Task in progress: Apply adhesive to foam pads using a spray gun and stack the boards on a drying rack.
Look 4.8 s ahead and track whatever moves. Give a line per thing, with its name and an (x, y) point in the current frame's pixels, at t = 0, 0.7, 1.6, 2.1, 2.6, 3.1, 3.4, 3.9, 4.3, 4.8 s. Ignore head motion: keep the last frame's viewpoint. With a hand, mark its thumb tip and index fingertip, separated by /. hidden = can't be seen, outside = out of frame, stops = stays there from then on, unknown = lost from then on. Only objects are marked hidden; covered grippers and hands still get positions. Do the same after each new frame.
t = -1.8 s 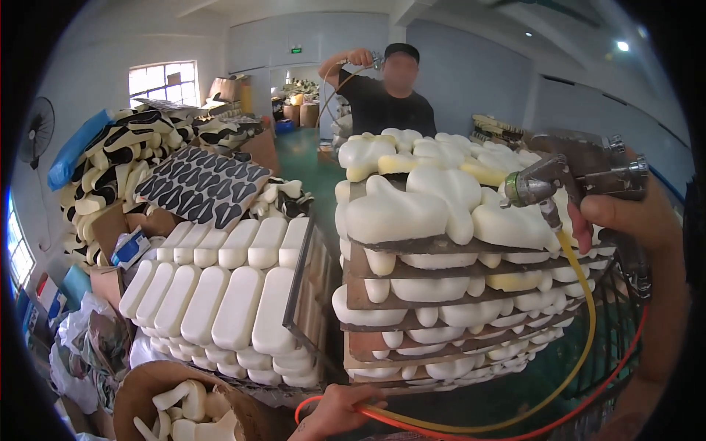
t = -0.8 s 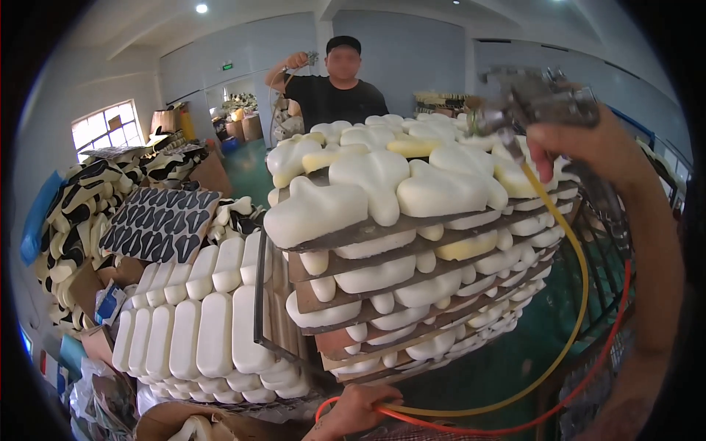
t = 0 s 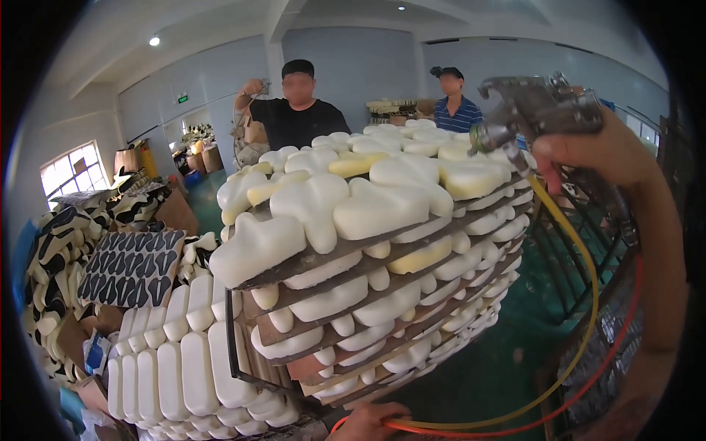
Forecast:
metal spray gun: (535, 112) (576, 120) (582, 119) (602, 130) (586, 122) (583, 120) (580, 114) (596, 121) (594, 121) (590, 122)
yellow and orange hoses: (485, 428) (515, 403) (548, 349) (562, 359) (561, 332) (572, 305) (579, 290) (587, 281) (581, 279) (579, 276)
left hand: (403, 423)/(408, 415) (434, 405)/(437, 398) (493, 369)/(494, 362) (501, 372)/(504, 365) (509, 352)/(511, 345) (529, 322)/(529, 316) (539, 309)/(537, 305) (550, 296)/(546, 296) (554, 295)/(547, 298) (554, 291)/(548, 293)
right hand: (541, 150)/(546, 151) (575, 151)/(572, 138) (586, 139)/(589, 145) (604, 152)/(603, 149) (586, 141)/(585, 134) (588, 136)/(587, 135) (583, 128)/(583, 128) (597, 133)/(596, 133) (595, 133)/(596, 133) (590, 133)/(591, 133)

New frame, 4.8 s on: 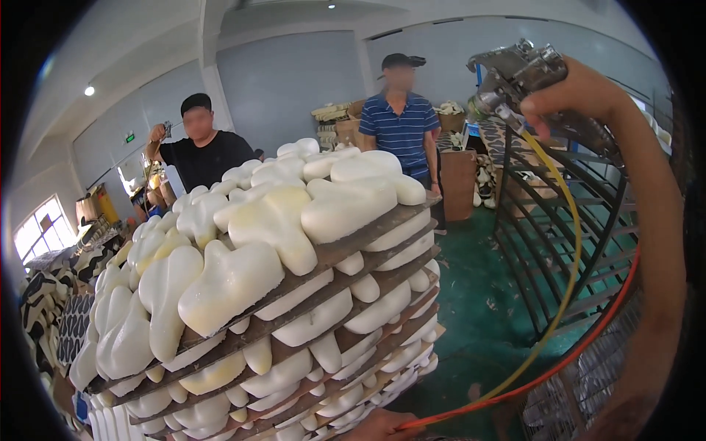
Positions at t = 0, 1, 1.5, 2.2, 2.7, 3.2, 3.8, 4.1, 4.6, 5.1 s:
metal spray gun: (518, 77) (359, 59) (322, 61) (322, 59) (264, 78) (271, 80) (463, 291) (455, 359) (464, 398) (466, 391)
yellow and orange hoses: (491, 401) (457, 342) (456, 344) (461, 353) (441, 348) (440, 355) (434, 397) (452, 424) outside (469, 437)
left hand: (423, 432)/(416, 428) (387, 381)/(381, 379) (386, 381)/(379, 380) (384, 390)/(380, 389) (377, 392)/(374, 390) (373, 394)/(372, 393) (373, 430)/(372, 422) (362, 437)/(362, 428) (198, 368)/(211, 381) (184, 348)/(200, 344)
right hand: (523, 108)/(529, 108) (365, 77)/(378, 80) (329, 81)/(343, 86) (325, 77)/(338, 82) (272, 98)/(280, 103) (278, 102)/(293, 104) (477, 307)/(458, 299) (461, 370)/(450, 361) (470, 410)/(458, 399) (469, 403)/(459, 395)

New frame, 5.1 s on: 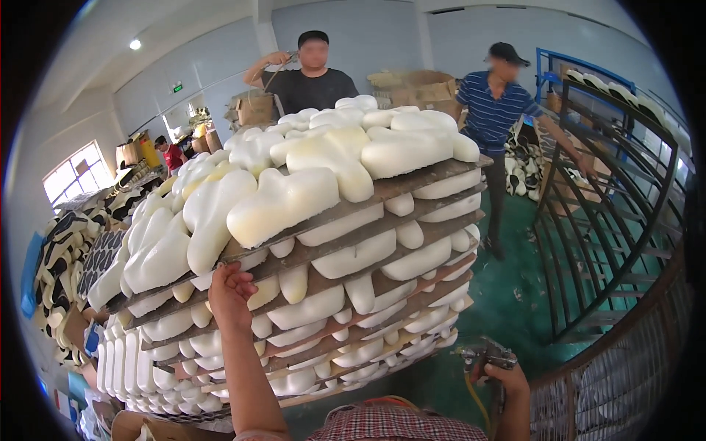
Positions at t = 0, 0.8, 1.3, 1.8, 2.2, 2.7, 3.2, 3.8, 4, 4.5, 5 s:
metal spray gun: (488, 356) (481, 343) (464, 331) (460, 329) (452, 328) (464, 316) (468, 320) (465, 317) (466, 317) (472, 320) (477, 331)
yellow and orange hoses: (480, 406) (487, 396) (472, 391) (466, 393) (461, 390) (473, 379) (473, 380) (471, 378) (471, 378) (471, 381) (472, 372)
board of saddle foam pads: (276, 176) (349, 146) (368, 142) (365, 138) (362, 138) (360, 133) (363, 134) (354, 127) (355, 112) (325, 115) (352, 127)
left hand: (222, 266)/(238, 265) (221, 240)/(233, 236) (227, 230)/(242, 233) (213, 231)/(228, 239) (209, 224)/(224, 222) (210, 227)/(222, 221) (212, 220)/(229, 212) (212, 200)/(229, 186) (216, 198)/(234, 179) (204, 239)/(204, 225) (221, 227)/(227, 214)
right hand: (488, 368)/(479, 360) (474, 355)/(472, 354) (455, 344)/(454, 344) (450, 341)/(450, 341) (443, 337)/(441, 339) (456, 327)/(454, 329) (460, 329)/(458, 331) (458, 325)/(456, 328) (458, 325)/(457, 328) (466, 328)/(463, 333) (470, 338)/(468, 337)

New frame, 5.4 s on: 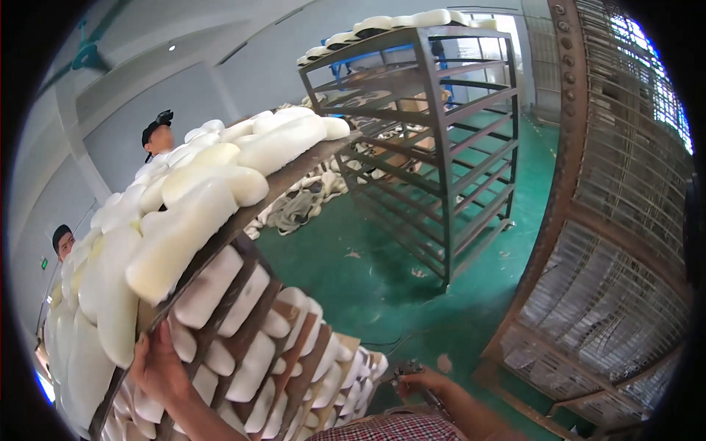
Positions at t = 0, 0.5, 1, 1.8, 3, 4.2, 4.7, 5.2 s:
metal spray gun: (406, 373) (472, 328) (475, 322) outside hidden hidden hidden hidden
yellow and orange hoses: (410, 405) (474, 362) (446, 414) outside hidden hidden hidden hidden
board of saddle foam pads: (160, 226) (243, 136) (295, 122) (100, 272) hidden hidden hidden hidden
left hand: (142, 339)/(134, 315) (285, 142)/(282, 135) (369, 127)/(367, 125) outside unknown
right hand: (402, 378)/(400, 378) (466, 329)/(462, 333) (468, 326)/(469, 332) outside unknown

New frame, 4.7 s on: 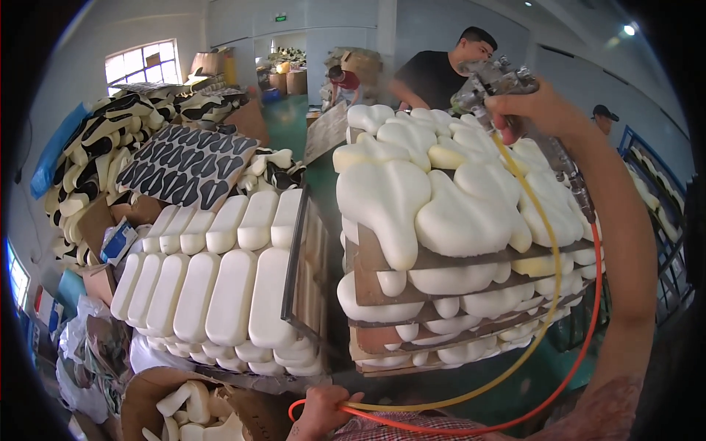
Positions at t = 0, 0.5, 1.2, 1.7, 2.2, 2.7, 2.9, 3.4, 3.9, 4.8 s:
metal spray gun: (494, 86) (569, 137) (581, 158) (550, 106) (576, 160) (643, 213) (654, 206) (594, 136) (587, 135) (650, 204)
yellow and orange hoses: (452, 419) outside outside (495, 391) (517, 397) (526, 435) (534, 434) (547, 377) (553, 352) (570, 402)
left hand: (361, 398)/(339, 406) (361, 426)/(339, 430) (378, 420)/(356, 426) (415, 391)/(397, 399) (437, 399)/(419, 409) (446, 433)/(427, 440) (453, 433)/(433, 440) (486, 389)/(473, 395) (500, 365)/(486, 375) (512, 403)/(499, 411)
right hand: (489, 105)/(499, 113) (569, 188)/(565, 183) (576, 188)/(581, 195) (545, 125)/(546, 127) (577, 179)/(580, 179) (641, 240)/(637, 239) (647, 239)/(645, 235) (591, 153)/(589, 150) (585, 152)/(584, 152) (647, 228)/(644, 218)

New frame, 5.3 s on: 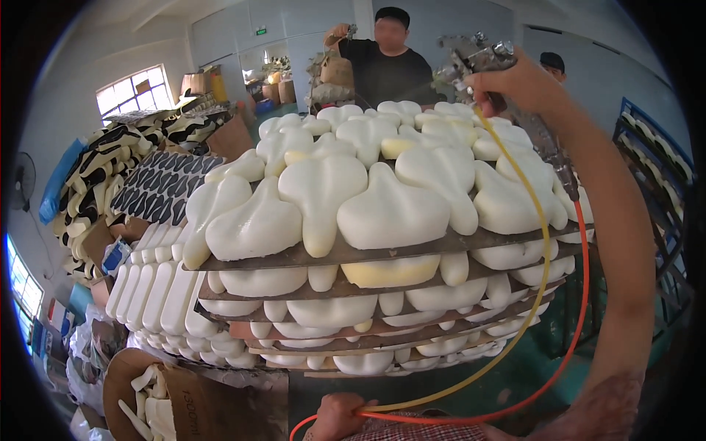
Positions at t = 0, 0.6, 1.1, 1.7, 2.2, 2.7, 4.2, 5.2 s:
metal spray gun: (477, 64) (535, 103) (590, 195) (527, 91) (561, 119) (640, 179) (645, 167) (612, 126)
yellow and orange hoses: (463, 405) (486, 420) (480, 439) (486, 389) (505, 381) (521, 429) (560, 402) (557, 366)
left hand: (378, 405)/(357, 412) (388, 409)/(368, 412) (393, 418)/(372, 419) (401, 395)/(387, 394) (427, 385)/(409, 387) (436, 420)/(423, 418) (477, 408)/(478, 399) (490, 386)/(484, 383)
right hand: (469, 88)/(483, 98) (536, 144)/(539, 142) (592, 230)/(591, 191) (525, 111)/(530, 102) (561, 140)/(564, 141) (637, 214)/(632, 194) (645, 197)/(642, 190) (612, 141)/(614, 135)

